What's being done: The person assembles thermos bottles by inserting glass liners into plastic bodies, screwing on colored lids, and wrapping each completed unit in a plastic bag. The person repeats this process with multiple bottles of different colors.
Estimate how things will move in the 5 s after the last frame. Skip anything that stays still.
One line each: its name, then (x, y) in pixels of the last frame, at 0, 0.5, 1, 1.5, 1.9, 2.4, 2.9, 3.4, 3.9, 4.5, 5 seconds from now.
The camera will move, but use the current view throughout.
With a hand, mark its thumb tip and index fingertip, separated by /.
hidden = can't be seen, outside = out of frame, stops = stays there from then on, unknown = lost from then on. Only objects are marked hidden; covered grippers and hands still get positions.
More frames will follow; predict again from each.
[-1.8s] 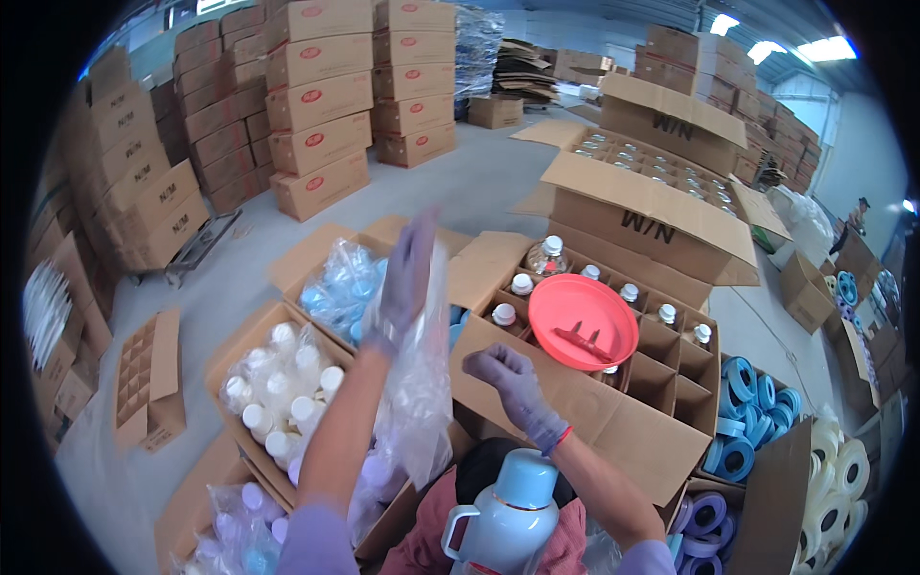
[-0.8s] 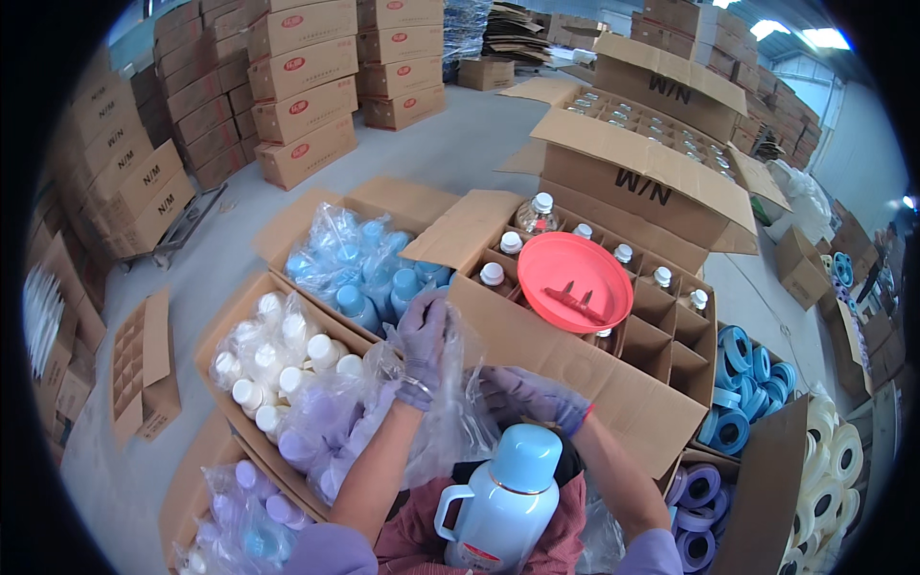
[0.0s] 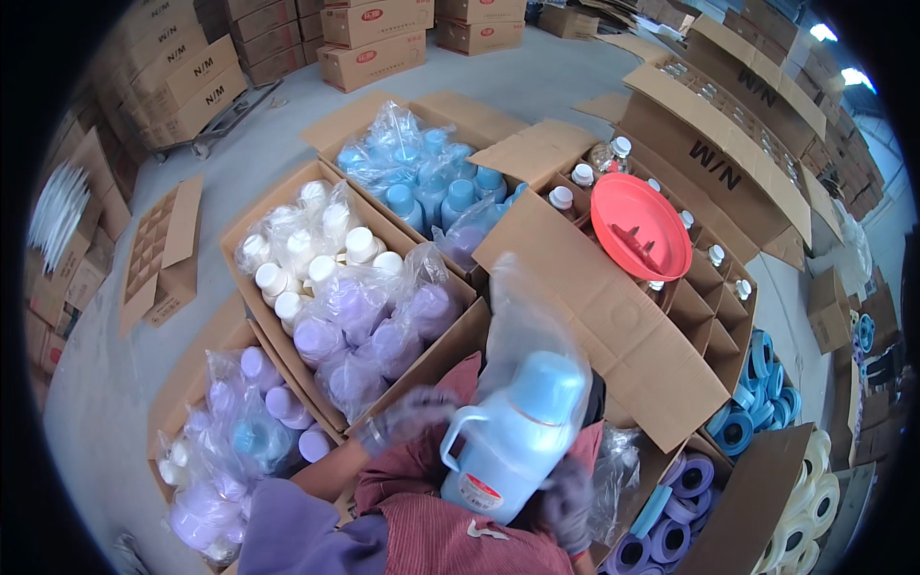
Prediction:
light blue thermos with handle: (515, 438) (511, 432) (349, 434) (276, 470) (272, 475) hidden hidden hidden hidden hidden hidden
clear plastic bag: (529, 352) (524, 410) (340, 427) (270, 470) (266, 474) hidden hidden hidden hidden hidden hidden
purple thermos body with handle: (316, 444) (316, 444) (316, 444) (316, 444) (320, 444) (324, 399) (619, 406) (600, 350) (623, 387) (578, 424) (509, 432)
purple cup-shaped cap: (313, 444) (313, 444) (313, 444) (313, 444) (286, 441) (234, 433) (556, 240) (635, 228) stops
silvery glass liner with white stopper: (740, 290) (740, 290) (740, 290) (740, 290) (740, 290) (740, 290) (740, 290) (732, 291) (753, 278) (645, 319) (531, 478)
left hand: (450, 409)/(462, 413) (419, 491)/(423, 487) (317, 459)/(330, 441) (288, 505)/(282, 503) (331, 453)/(316, 426) (249, 461)/(212, 402) (555, 243)/(548, 196) (582, 390)/(607, 382) (604, 384)/(622, 369) (617, 258)/(622, 231) (475, 400)/(492, 362)
right hand: (543, 489)/(551, 478) (511, 532)/(515, 521) (456, 489)/(457, 477) (356, 462)/(347, 453) (356, 451)/(349, 436) (391, 384)/(399, 359) (610, 414)/(618, 399) (729, 289)/(744, 285) (755, 274)/(775, 258) (617, 413)/(660, 387) (530, 485)/(570, 441)

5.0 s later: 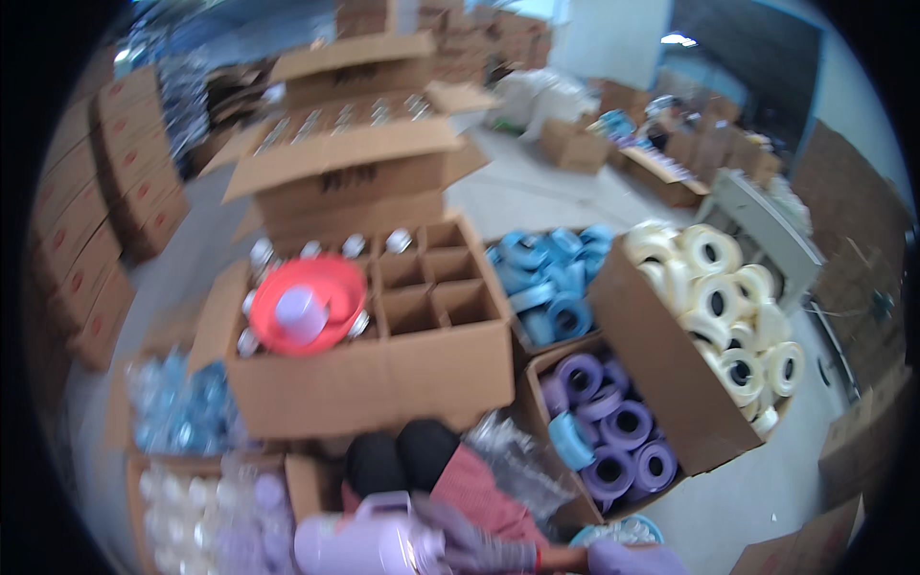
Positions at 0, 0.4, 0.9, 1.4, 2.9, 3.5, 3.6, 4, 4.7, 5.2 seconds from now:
purple thermos body with handle: (367, 546) (311, 540) (311, 509) (384, 534) (377, 537) stops
silvery glass liner with white stopper: (428, 546) (338, 515) (346, 465) (363, 499) (360, 505) (360, 505) (360, 505) (360, 505) (360, 505) hidden
purple screw base with black center: hidden hidden hidden hidden (337, 406) (312, 408) (307, 415) (302, 409) (305, 421) (352, 446)
left hand: (343, 544)/(317, 511) (370, 551)/(331, 485) (349, 536)/(317, 479) (357, 509)/(361, 488) (303, 425)/(337, 401) (282, 427)/(311, 408) (316, 453)/(308, 416) (282, 438)/(301, 409) (262, 433)/(299, 405) (367, 499)/(355, 449)
right hand: (429, 554)/(410, 500) (357, 556)/(296, 488) (325, 498)/(310, 426) (504, 468)/(504, 444) (361, 413)/(321, 408) (332, 431)/(300, 398) (323, 423)/(313, 391) (333, 432)/(292, 398) (333, 446)/(302, 412) (381, 459)/(356, 430)

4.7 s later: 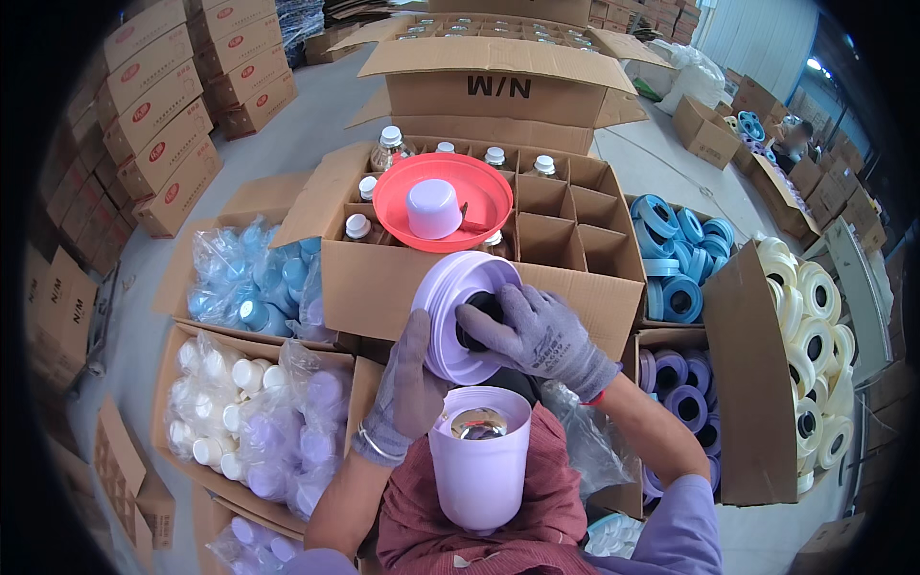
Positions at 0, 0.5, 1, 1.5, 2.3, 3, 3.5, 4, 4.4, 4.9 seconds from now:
purple thermos body with handle: (480, 460) (480, 460) (473, 477) (477, 491) (534, 496) (481, 465) (476, 415) (400, 461) (416, 467) (384, 423)
purple screw base with black center: (467, 316) (508, 361) (471, 415) (476, 430) (604, 481) (557, 432) (551, 387) (457, 437) (475, 424) (407, 364)
left hand: (418, 314)/(466, 297) (491, 422)/(512, 366) (447, 472)/(471, 410) (465, 434)/(474, 410) (489, 468)/(489, 450) (424, 421)/(429, 417) (415, 401)/(415, 387) (393, 403)/(416, 405) (391, 421)/(399, 416) (331, 391)/(351, 389)
right hand: (479, 353)/(467, 306) (517, 385)/(497, 344) (495, 383)/(472, 384) (504, 429)/(484, 407) (610, 450)/(587, 427) (546, 437)/(530, 384) (544, 342)/(521, 329) (488, 444)/(455, 438) (481, 450)/(491, 423) (477, 223)/(478, 213)

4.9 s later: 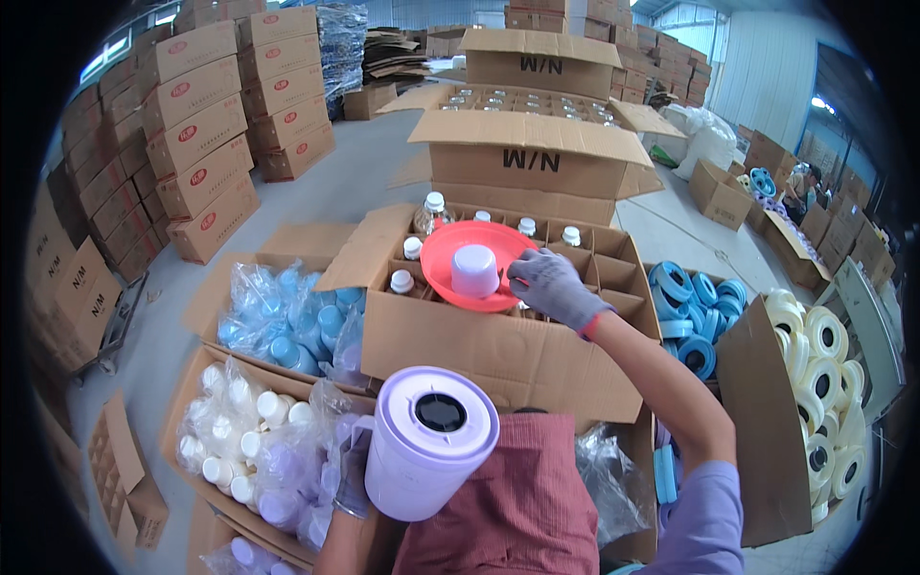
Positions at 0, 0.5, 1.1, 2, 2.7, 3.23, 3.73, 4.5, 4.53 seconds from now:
purple thermos body with handle: (414, 463) (411, 471) (423, 474) (489, 500) (388, 365) (403, 384) (487, 497) stops
purple cup-shaped cap: (474, 270) (474, 270) (474, 270) (492, 235) (477, 291) (510, 381) (501, 451) (499, 442) (499, 442)
purple screw base with black center: (438, 413) (453, 439) (491, 452) (490, 455) (323, 382) (323, 391) hidden hidden hidden
red two-pronged wrench: (507, 283) (504, 267) (500, 434) (472, 282) stops
left hand: (363, 431)/(382, 432) (370, 437)/(384, 442) (382, 436)/(388, 438) (447, 515)/(449, 486) (395, 418)/(400, 409) (419, 445)/(420, 424) (386, 477)/(395, 461) (231, 322)/(255, 300) (219, 306)/(242, 280)
right hand: (510, 288)/(510, 279) (514, 260)/(501, 255) (492, 453)/(486, 435) (490, 242)/(497, 225) (509, 320)/(508, 272) (509, 364)/(495, 347) (493, 440)/(489, 438) (458, 396)/(442, 337) (447, 394)/(432, 331)

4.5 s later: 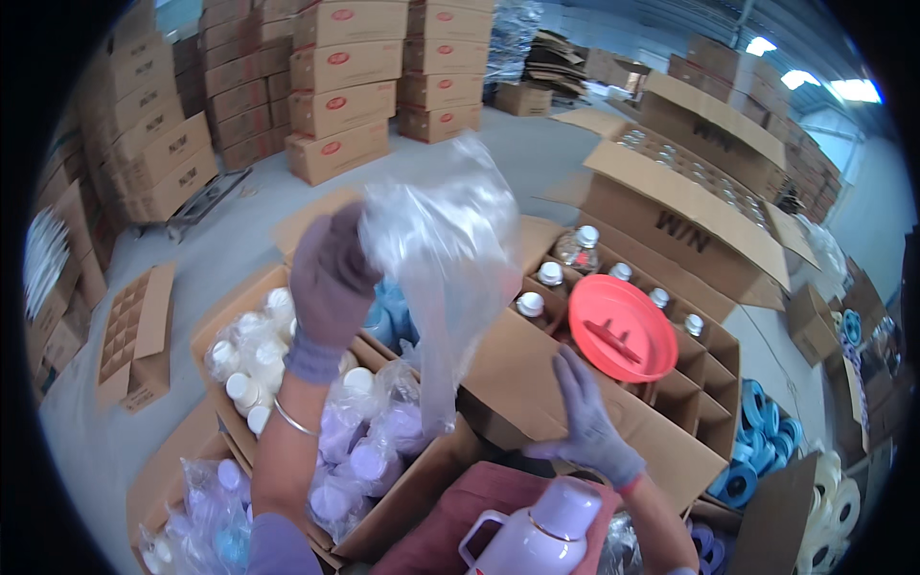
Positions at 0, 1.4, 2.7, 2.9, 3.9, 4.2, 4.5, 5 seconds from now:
purple thermos body with handle: (529, 546) (516, 555) (426, 349) (428, 350) stops
purple cup-shaped cap: (568, 506) (549, 501) (405, 321) stops
clear plastic bag: (446, 259) (537, 534) (416, 342) (418, 342) (431, 345) stops
light blue thermos body with handle: hidden hidden (465, 307) (465, 307) (425, 291) (504, 402) (577, 507) (601, 495)
light blue cup-shaped cap: hidden hidden (466, 301) (466, 301) (378, 258) (508, 449) (596, 565) (609, 565)
left hand: (348, 249)/(386, 233) (460, 538)/(468, 514) (466, 352)/(467, 344) (462, 355)/(458, 348) (416, 326)/(421, 332) (490, 489)/(493, 475) (491, 466)/(499, 448) (634, 418)/(615, 413)
right hand: (541, 440)/(560, 374) outside (480, 312)/(479, 277) (480, 314)/(479, 284) (470, 317)/(488, 276) (473, 474)/(513, 419) (574, 569)/(567, 550) (616, 565)/outside

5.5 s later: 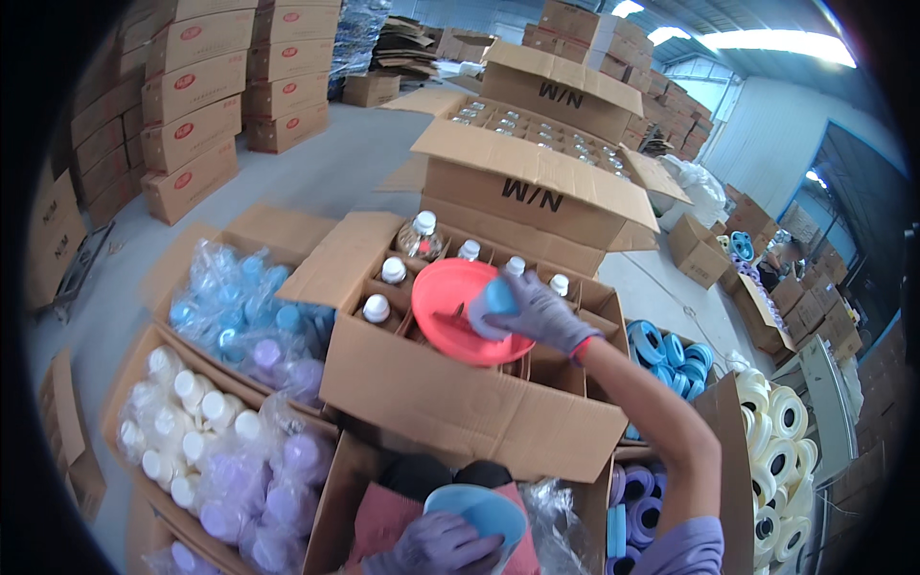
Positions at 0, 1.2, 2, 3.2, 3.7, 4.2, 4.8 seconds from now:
light blue thermos body with handle: (474, 525) (489, 556) (403, 555) outside (454, 550) (493, 567) (474, 572)
silvery glass liner with white stopper: (558, 286) (514, 364) (459, 543) (538, 551) (505, 542) (480, 534) (475, 538)
blue screw base with black center: (615, 532) (615, 532) (615, 532) (615, 532) (615, 532) (619, 492) (480, 418)
left hand: (481, 547)/(483, 535) (495, 408)/(437, 316) (369, 562)/(359, 521) (472, 533)/(469, 501) (432, 505)/(404, 494) (500, 499)/(476, 471) (478, 439)/(450, 406)
right hand: (486, 319)/(499, 271) (599, 385)/(584, 371) outside/(455, 510) outside/(508, 507) outside/(496, 574) (613, 512)/(640, 481) (500, 461)/(520, 421)

